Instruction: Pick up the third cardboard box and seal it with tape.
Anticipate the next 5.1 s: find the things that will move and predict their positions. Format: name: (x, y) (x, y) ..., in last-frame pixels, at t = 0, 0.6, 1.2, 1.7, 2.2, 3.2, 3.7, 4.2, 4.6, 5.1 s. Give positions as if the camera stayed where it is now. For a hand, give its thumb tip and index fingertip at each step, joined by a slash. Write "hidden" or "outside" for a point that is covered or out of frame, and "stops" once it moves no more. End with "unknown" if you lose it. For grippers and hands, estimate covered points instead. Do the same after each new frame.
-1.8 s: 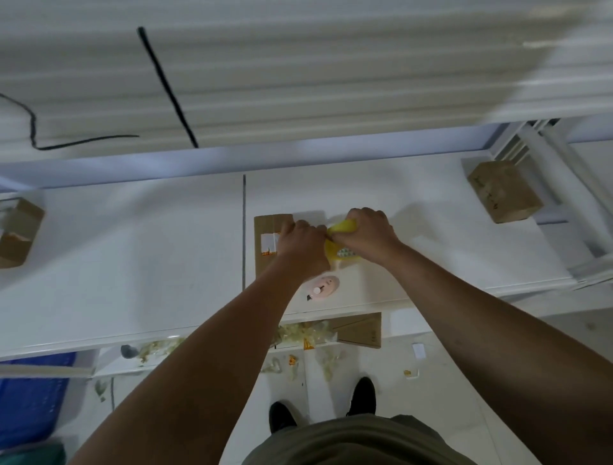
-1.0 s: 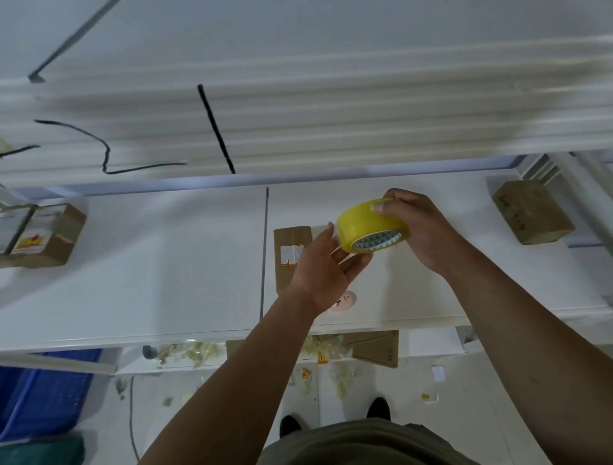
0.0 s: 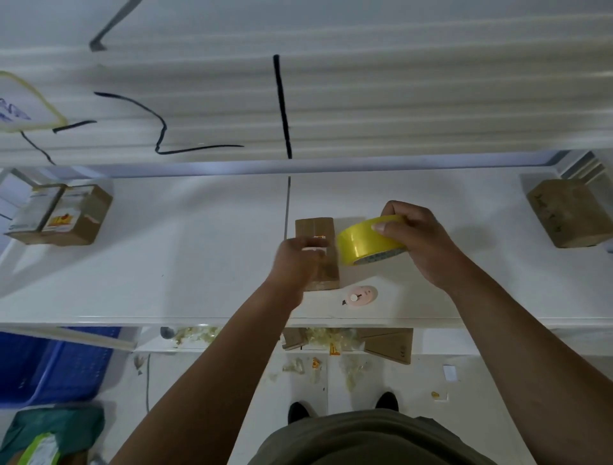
yellow tape roll: (371, 241) (374, 239) (359, 242) (360, 243) (382, 245) (386, 241) stops
small pink cutter: (361, 295) (361, 295) (361, 295) (361, 295) (361, 295) (361, 295) (358, 267) (354, 277) (367, 267) (360, 282)
left hand: (314, 259)/(326, 248) (267, 236)/(275, 233) (285, 253)/(287, 252) (306, 250)/(301, 250) (309, 254)/(300, 255) (304, 251)/(297, 254) (304, 250)/(296, 251) (302, 252)/(298, 253) (295, 263)/(288, 257) (301, 251)/(301, 242)
right hand: (378, 227)/(394, 236) (353, 225)/(375, 230) (341, 239)/(357, 232) (341, 239)/(360, 224) (389, 218)/(385, 242) (348, 265)/(351, 268) (355, 272)/(363, 266) (350, 273)/(360, 284) (349, 258)/(366, 270) (340, 237)/(334, 258)

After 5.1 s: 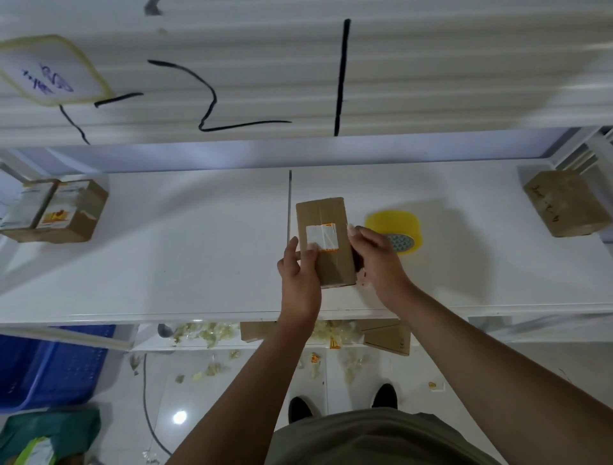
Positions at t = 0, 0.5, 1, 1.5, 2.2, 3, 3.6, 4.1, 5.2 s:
yellow tape roll: (394, 232) (394, 232) (394, 232) (394, 232) (394, 232) (400, 229) (456, 198) (477, 200) (418, 212)
left hand: (310, 243)/(308, 235) (317, 222)/(321, 227) (321, 231)/(323, 227) (314, 232)/(302, 243) (360, 228)/(365, 207) (377, 260)/(350, 204) (356, 232)/(371, 211) (388, 208)/(412, 226) (374, 228)/(395, 235)
right hand: (348, 228)/(343, 250) (359, 225)/(343, 229) (349, 225)/(333, 231) (324, 240)/(331, 247) (380, 206)/(392, 194) (391, 223)/(412, 227) (463, 183)/(487, 196) (497, 182)/(510, 194) (438, 187)/(435, 187)

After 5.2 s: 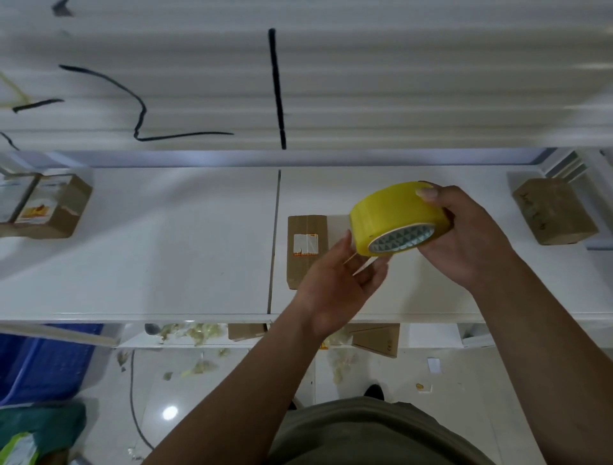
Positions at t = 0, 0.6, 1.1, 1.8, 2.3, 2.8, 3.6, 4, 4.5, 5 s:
yellow tape roll: (397, 219) (404, 233) (379, 245) (372, 241) (380, 229) (377, 249) (376, 250) (379, 247) (350, 230) (385, 258)
cardboard box with shipping label: (306, 250) (306, 250) (306, 250) (319, 245) (320, 223) (333, 235) (306, 223) (327, 224) (309, 223) (326, 230)
left hand: (355, 233)/(377, 240) (273, 234)/(274, 234) (273, 245)/(276, 244) (351, 254)/(297, 241) (313, 233)/(292, 225) (350, 250)/(344, 244) (274, 230)/(291, 228) (291, 239)/(308, 242) (294, 229)/(302, 232) (294, 235)/(335, 259)
right hand: (416, 195)/(413, 194) (388, 228)/(417, 230) (356, 236)/(380, 231) (347, 239)/(376, 229) (373, 212)/(388, 229) (352, 226)/(387, 245) (374, 230)/(397, 254) (368, 222)/(387, 250) (386, 227)/(369, 245) (390, 236)/(409, 263)

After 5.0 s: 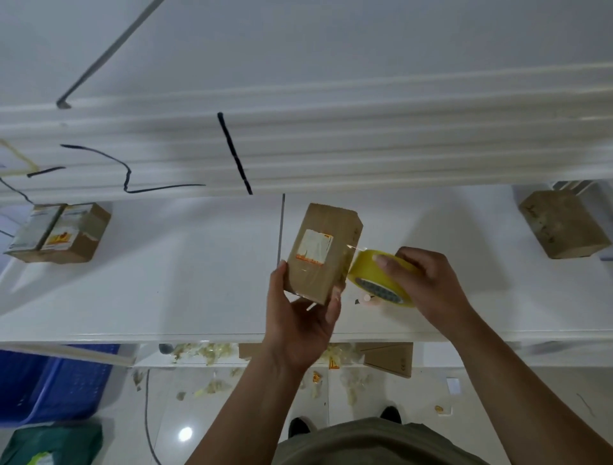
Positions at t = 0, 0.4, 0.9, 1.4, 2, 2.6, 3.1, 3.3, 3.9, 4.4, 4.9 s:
yellow tape roll: (381, 278) (397, 283) (377, 255) (434, 270) (378, 257) (371, 254) stops
cardboard box with shipping label: (323, 252) (341, 268) (313, 254) (306, 263) (281, 268) (280, 270) (281, 270) (281, 272) (278, 275) (287, 272) (287, 272)
small pink cutter: (371, 299) (371, 299) (371, 299) (371, 299) (371, 299) (366, 301) (327, 267) (315, 264) (334, 301) stops
left hand: (292, 258)/(335, 279) (312, 267)/(324, 273) (301, 241)/(316, 245) (301, 249)/(298, 262) (276, 251)/(276, 269) (273, 256)/(278, 274) (272, 257)/(277, 274) (273, 258)/(278, 276) (266, 264)/(276, 273) (272, 259)/(286, 267) (258, 258)/(285, 269)
right hand: (383, 257)/(405, 283) (379, 261)/(406, 284) (402, 229)/(386, 245) (390, 253)/(429, 257) (362, 244)/(367, 230) (376, 300)/(373, 291) (320, 264)/(333, 270) (308, 260)/(320, 263) (317, 266)/(329, 268) (313, 259)/(306, 281) (319, 273)/(311, 266)

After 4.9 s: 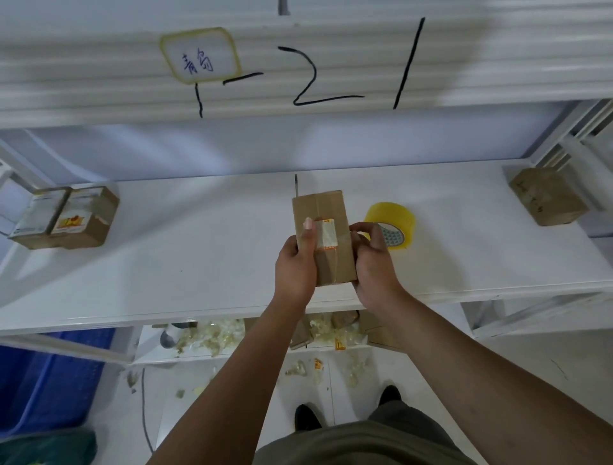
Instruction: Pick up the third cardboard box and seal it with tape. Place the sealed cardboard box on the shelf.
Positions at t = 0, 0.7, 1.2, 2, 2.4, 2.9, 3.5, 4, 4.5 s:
cardboard box with shipping label: (325, 238) (319, 254) (345, 233) (329, 248) (248, 263) (91, 284) (39, 258) (70, 225) (66, 212)
left hand: (305, 220)/(323, 235) (317, 237)/(316, 240) (308, 218)/(341, 224) (296, 253)/(294, 233) (223, 266)/(236, 249) (107, 290)/(108, 277) (76, 268)/(83, 257) (103, 251)/(101, 235) (88, 236)/(87, 216)
right hand: (355, 237)/(348, 231) (333, 231)/(319, 234) (350, 234)/(342, 228) (327, 254)/(331, 221) (255, 272)/(261, 233) (130, 280)/(152, 248) (89, 269)/(95, 248) (106, 245)/(119, 227) (114, 238)/(118, 215)

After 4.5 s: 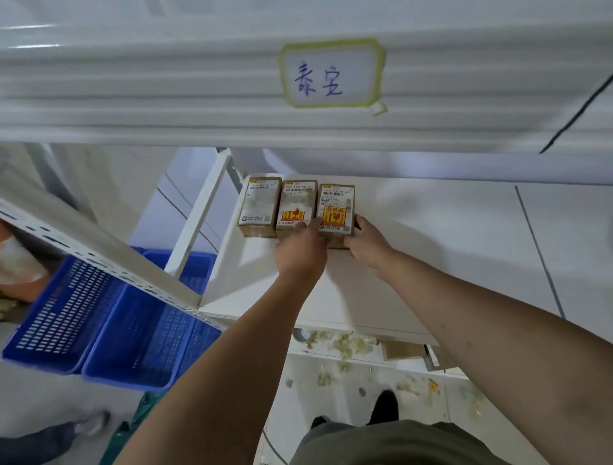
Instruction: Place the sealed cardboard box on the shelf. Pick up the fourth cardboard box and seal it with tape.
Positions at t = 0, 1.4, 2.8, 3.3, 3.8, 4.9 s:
left hand: (321, 236)/(317, 214) outside outside outside outside outside
right hand: (343, 241)/(342, 216) outside outside outside outside outside

